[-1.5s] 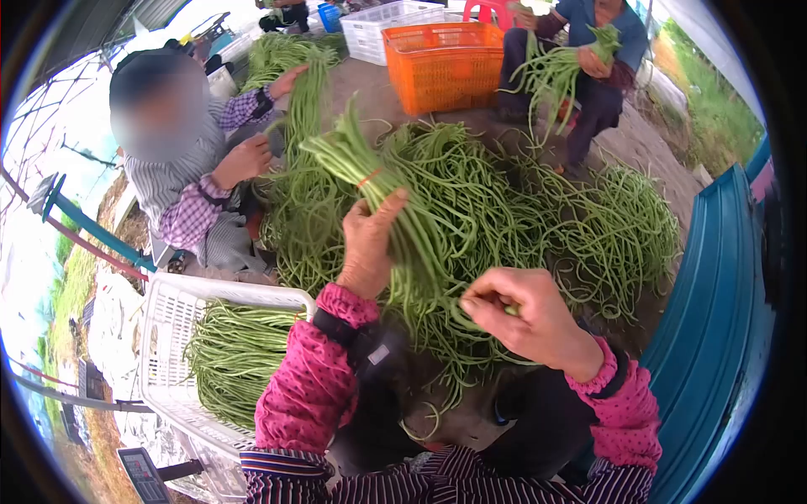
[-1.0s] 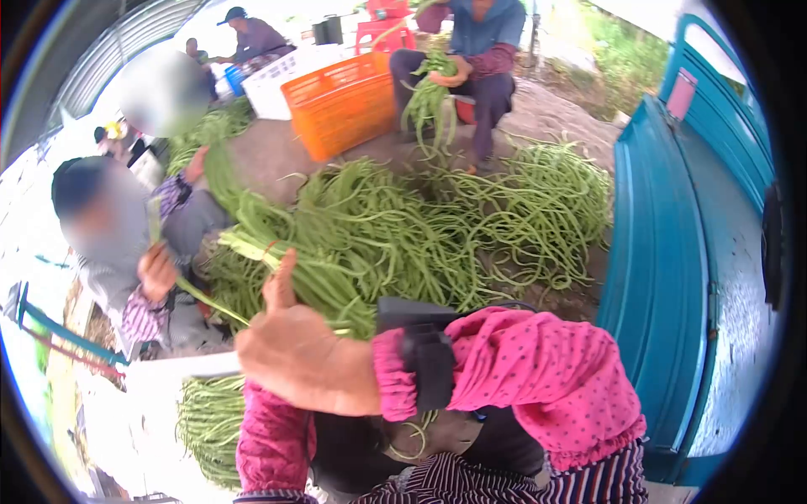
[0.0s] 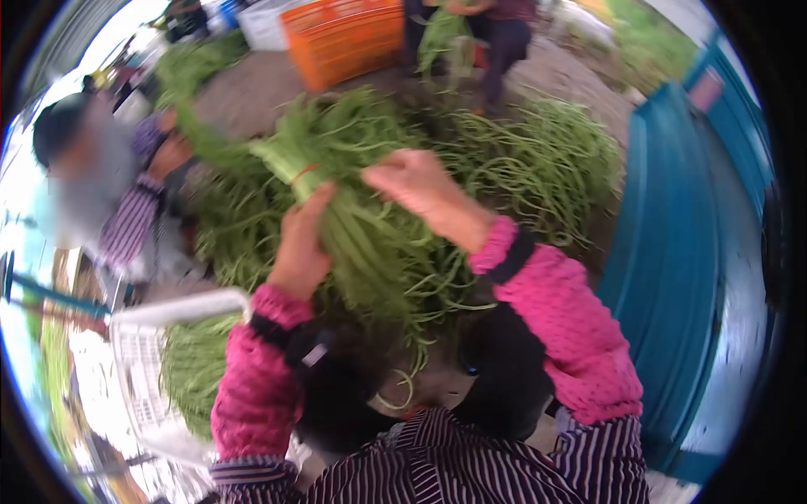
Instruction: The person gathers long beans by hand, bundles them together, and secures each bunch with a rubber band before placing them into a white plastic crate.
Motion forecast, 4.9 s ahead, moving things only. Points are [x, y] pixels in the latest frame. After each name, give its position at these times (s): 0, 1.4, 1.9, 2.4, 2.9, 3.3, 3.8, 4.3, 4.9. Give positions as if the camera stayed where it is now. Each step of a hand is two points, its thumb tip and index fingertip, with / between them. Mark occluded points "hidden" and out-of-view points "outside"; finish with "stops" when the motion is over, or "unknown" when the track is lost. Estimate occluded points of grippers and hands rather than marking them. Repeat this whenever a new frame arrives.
banded bundle of long beans: [335, 212] [424, 194] [432, 193] [442, 190] [444, 173] [424, 163] [436, 164] [417, 161] [348, 248]
left hand: [330, 196]/[340, 185] [564, 266]/[552, 252] [597, 314]/[592, 300] [599, 357]/[600, 343] [478, 307]/[482, 289] [477, 274]/[489, 234] [484, 271]/[498, 237] [476, 257]/[495, 245] [488, 251]/[512, 246]
right hand: [366, 175]/[374, 180] [406, 168]/[402, 170] [410, 181]/[407, 180] [419, 173]/[416, 175] [459, 117]/[454, 126] [448, 103]/[444, 113] [465, 98]/[458, 107] [389, 138]/[393, 130] [339, 250]/[342, 233]

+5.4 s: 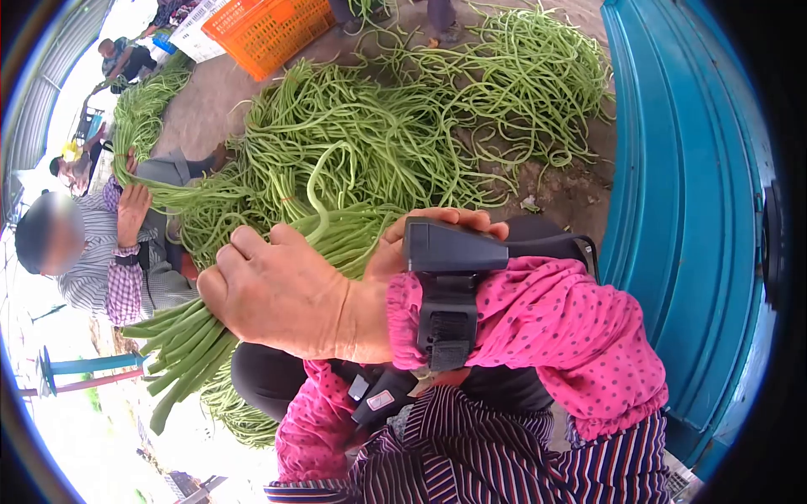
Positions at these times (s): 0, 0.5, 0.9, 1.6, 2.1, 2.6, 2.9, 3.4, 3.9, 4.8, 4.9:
banded bundle of long beans: [252, 292] [228, 257] [287, 159] [362, 107] [341, 120] [282, 153] [220, 200] [237, 218] [228, 238] stops
single long bean: hidden hidden hidden hidden hidden hidden hidden hidden [246, 238] [269, 232] [272, 232]
left hand: [399, 249]/[447, 210] [411, 219]/[436, 195] [417, 255]/[439, 207] [442, 256]/[449, 215] [414, 237]/[430, 206] [225, 202]/[233, 186] [255, 227]/[238, 154] [254, 218]/[269, 186] [198, 209]/[228, 191] [190, 213]/[216, 199] [189, 212]/[217, 198]
right hand: [233, 302]/[234, 283] [244, 271]/[242, 238] [241, 144]/[253, 140] [334, 54]/[345, 53] [316, 63]/[326, 60] [242, 150]/[256, 137] [183, 203]/[197, 194] [193, 188]/[225, 184] [257, 243]/[267, 237] [260, 231]/[272, 240] [253, 225]/[270, 239]

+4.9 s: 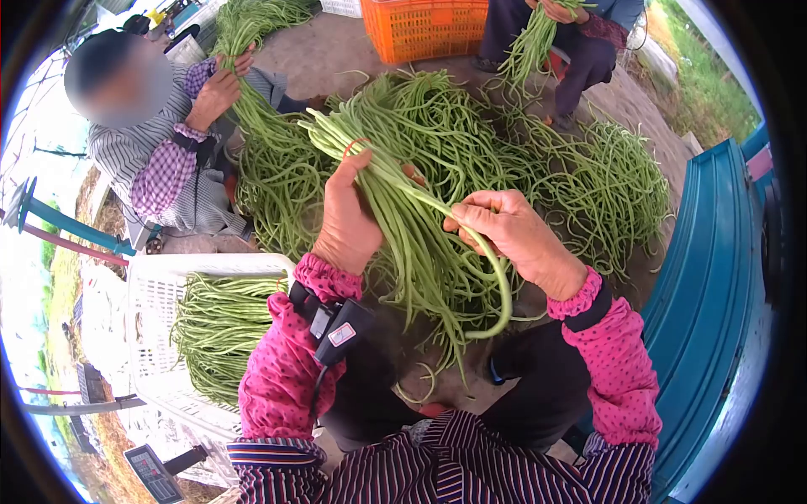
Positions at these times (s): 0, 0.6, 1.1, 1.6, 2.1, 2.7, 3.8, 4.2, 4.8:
banded bundle of long beans: [388, 199] [382, 196] [367, 194] [350, 201] [371, 193] [360, 188] [417, 179] [475, 217] [479, 226]
single long bean: [464, 227] [450, 233] [429, 274] [624, 217] [547, 254] [457, 265] hidden hidden hidden
left hand: [362, 151]/[396, 157] [347, 144]/[388, 154] [331, 149]/[363, 157] [291, 151]/[326, 142] [324, 139]/[357, 137] [294, 144]/[327, 123] [438, 175]/[436, 165] [491, 250]/[468, 203] [503, 261]/[501, 240]
right hand: [455, 211]/[450, 230] [447, 234]/[450, 255] [432, 283]/[441, 296] [647, 166]/[622, 161] [554, 165]/[548, 170] [430, 269]/[432, 235] [463, 201]/[493, 170] [473, 190]/[473, 176] [486, 200]/[478, 190]

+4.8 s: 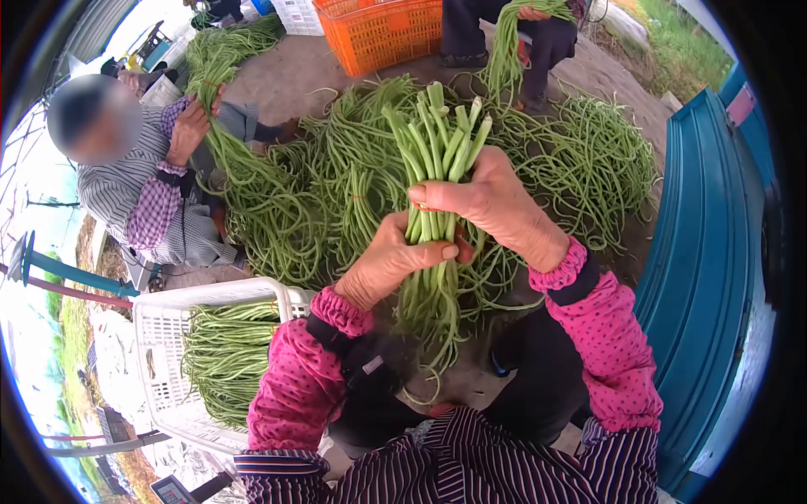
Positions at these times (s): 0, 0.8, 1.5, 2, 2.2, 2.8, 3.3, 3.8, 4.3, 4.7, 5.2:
banded bundle of long beans: [434, 220] [363, 208] [362, 182] [333, 183] [278, 186] [72, 316] [236, 381] [248, 359] stops
single long bean: hidden hidden hidden hidden hidden [471, 250] [479, 267] [490, 267] [467, 286] [486, 283] [469, 274]
left hand: [456, 250]/[458, 230] [373, 185]/[374, 179] [419, 202]/[395, 180] [371, 192]/[364, 176] [299, 181]/[292, 169] [52, 307]/[46, 298] [200, 397]/[202, 380] [277, 398]/[275, 384] [240, 331]/[237, 318] [254, 403]/[249, 397] [212, 426]/[210, 420]
right hand: [421, 193]/[417, 185] [380, 287]/[390, 235] [392, 255]/[401, 225] [400, 264]/[405, 218] [418, 242]/[428, 217] [436, 205]/[440, 210] [435, 201]/[441, 213] [448, 195]/[451, 207] [428, 205]/[430, 227] [439, 214]/[445, 229] [422, 215]/[430, 227]

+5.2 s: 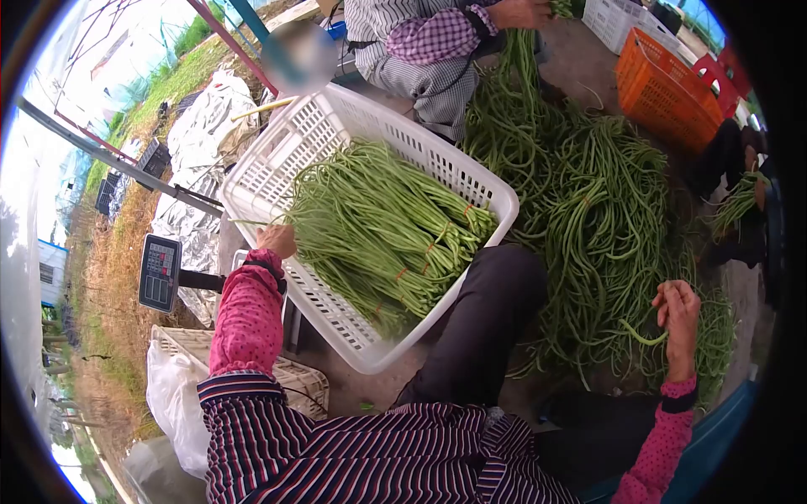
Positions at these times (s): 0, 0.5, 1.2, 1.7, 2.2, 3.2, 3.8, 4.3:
single long bean: [656, 340] [656, 346] [669, 340] [685, 341] [671, 327] hidden hidden hidden
left hand: [288, 245]/[289, 237] [309, 210]/[312, 196] [510, 193]/[516, 189] [668, 348]/[665, 351] [675, 319]/[669, 331] [583, 202]/[578, 200] [587, 211]/[577, 196] [595, 230]/[586, 208]
right hand: [670, 280]/[663, 290] [674, 286]/[666, 295] [711, 272]/[695, 279] [740, 292]/[718, 295] [719, 288]/[708, 294] [747, 321]/[749, 304] [730, 323]/[732, 316] [725, 323]/[726, 316]

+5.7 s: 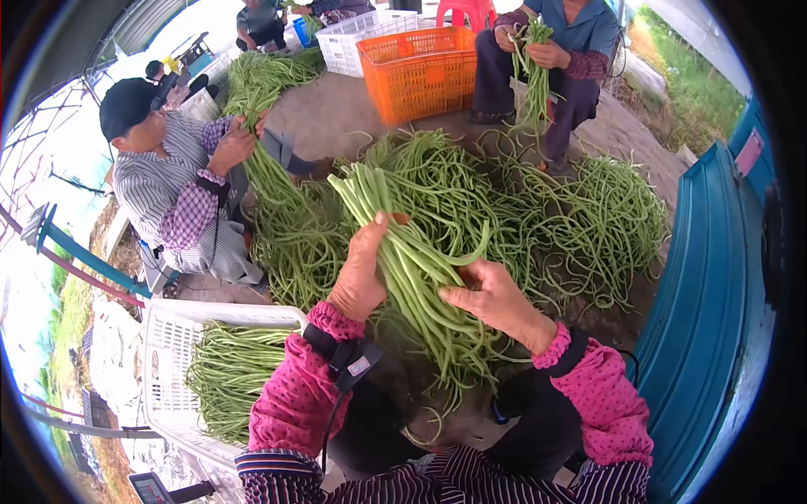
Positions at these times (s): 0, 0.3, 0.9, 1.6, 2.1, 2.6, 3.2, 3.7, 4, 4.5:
banded bundle of long beans: [406, 258] [387, 254] [405, 267] [411, 278] [415, 276] [412, 276] [417, 279] [425, 285] [399, 277] [407, 275]
left hand: [376, 212]/[403, 219] [362, 210]/[384, 224] [377, 222]/[409, 226] [373, 222]/[418, 242] [349, 227]/[416, 242] [344, 223]/[409, 241] [365, 222]/[423, 245] [432, 253]/[438, 244] [397, 233]/[388, 237] [405, 243]/[400, 244]
right hand: [444, 288]/[442, 275] [465, 260]/[468, 248] [437, 285]/[442, 268] [431, 306]/[443, 299] [442, 311]/[457, 306] [451, 317]/[466, 310] [447, 317]/[455, 311] [445, 299]/[451, 301] [453, 297]/[459, 297] [441, 307]/[435, 288]

